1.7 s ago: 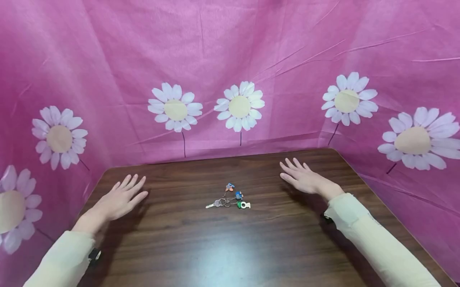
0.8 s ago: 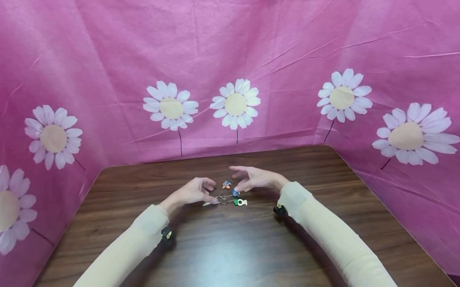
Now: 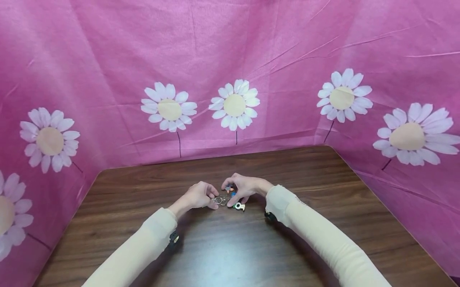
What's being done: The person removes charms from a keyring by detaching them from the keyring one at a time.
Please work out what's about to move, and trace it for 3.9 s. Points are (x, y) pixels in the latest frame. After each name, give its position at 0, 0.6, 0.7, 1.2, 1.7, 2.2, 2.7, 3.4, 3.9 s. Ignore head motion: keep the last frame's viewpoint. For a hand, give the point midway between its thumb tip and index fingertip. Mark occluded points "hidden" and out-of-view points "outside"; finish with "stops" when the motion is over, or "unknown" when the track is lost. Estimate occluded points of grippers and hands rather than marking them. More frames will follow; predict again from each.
orange and gray-blue figurine charm: (228, 188) (231, 191) (231, 191) (231, 199) (231, 209) (230, 206) (230, 203) hidden hidden
left hand: (222, 204) (222, 206) (221, 206) (223, 205) (224, 193) (225, 187) (224, 191) (219, 195) (218, 198)
right hand: (229, 200) (232, 202) (231, 204) (234, 211) (230, 203) (225, 205) (226, 214) (231, 202) (228, 203)

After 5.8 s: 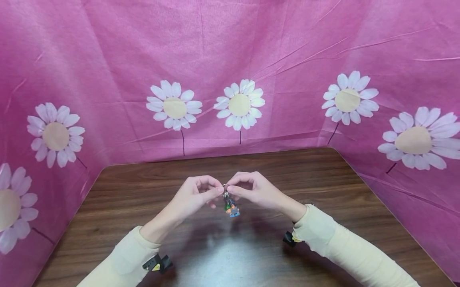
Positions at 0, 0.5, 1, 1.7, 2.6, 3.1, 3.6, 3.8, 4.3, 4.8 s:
orange and gray-blue figurine charm: (233, 212) (237, 210) (232, 211) (228, 206) (229, 209) (231, 201) (231, 202) (231, 203) (231, 204) hidden

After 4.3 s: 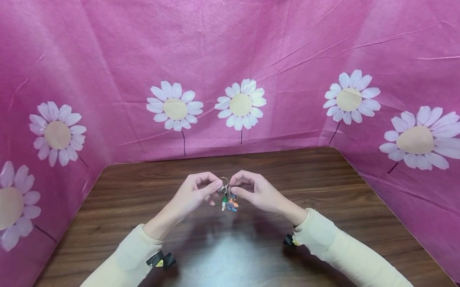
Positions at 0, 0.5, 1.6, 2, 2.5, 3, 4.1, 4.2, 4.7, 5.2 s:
keyring with key and green and blue charms: (226, 197) (226, 197) (226, 198) (224, 203) (228, 206) (233, 204) (224, 207) (224, 205) (219, 211) (217, 209)
orange and gray-blue figurine charm: (234, 206) hidden (250, 189) (250, 189) (251, 200) (251, 198) (254, 198) (254, 198) (254, 199) (255, 202)
left hand: (226, 187) (229, 187) (230, 189) (230, 191) (233, 197) (237, 202) (233, 193) (233, 192) (237, 202) (235, 204)
right hand: (234, 192) (231, 197) (235, 196) (236, 197) (238, 197) (238, 192) (242, 196) (242, 195) (241, 196) (242, 200)

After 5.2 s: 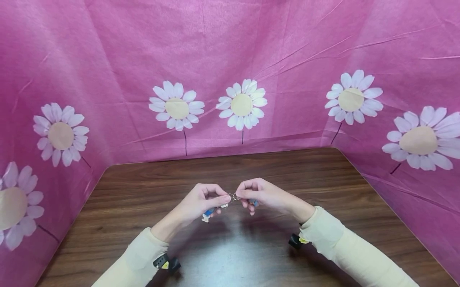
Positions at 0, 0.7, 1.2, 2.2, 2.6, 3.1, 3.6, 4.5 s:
orange and gray-blue figurine charm: (254, 202) (251, 194) (251, 192) (253, 191) (252, 191) (252, 195) hidden hidden

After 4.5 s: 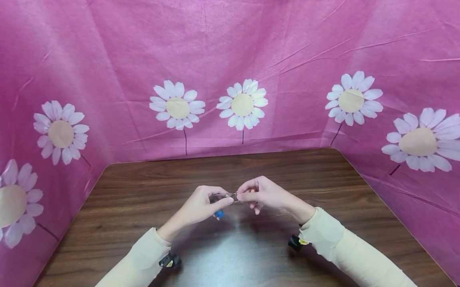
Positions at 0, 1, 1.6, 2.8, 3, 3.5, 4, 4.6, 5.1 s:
keyring with key and green and blue charms: (223, 206) (235, 201) (231, 217) (233, 209) (230, 211) (233, 208) (230, 205) (228, 214) (225, 206)
right hand: (241, 200) (239, 196) (237, 209) (239, 200) (238, 204) (239, 199) (237, 197) (237, 204) (235, 197)

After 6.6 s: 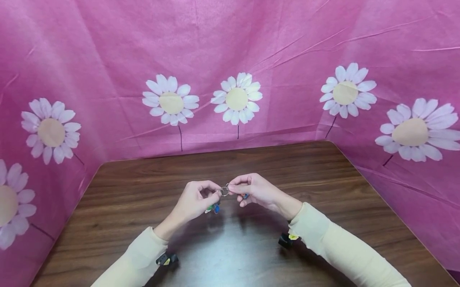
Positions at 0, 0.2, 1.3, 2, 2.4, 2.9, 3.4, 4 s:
keyring with key and green and blue charms: (217, 202) (220, 198) (213, 211) (194, 211) (189, 213) (184, 214) (190, 215) (197, 211)
orange and gray-blue figurine charm: (245, 196) (245, 195) (249, 196) (267, 189) (276, 191) stops
left hand: (226, 195) (227, 191) (228, 201) (206, 201) (201, 203) (197, 205) (202, 206) (209, 201)
right hand: (232, 191) (232, 189) (238, 190) (270, 185) (282, 185) (281, 181) (277, 179) (277, 179)

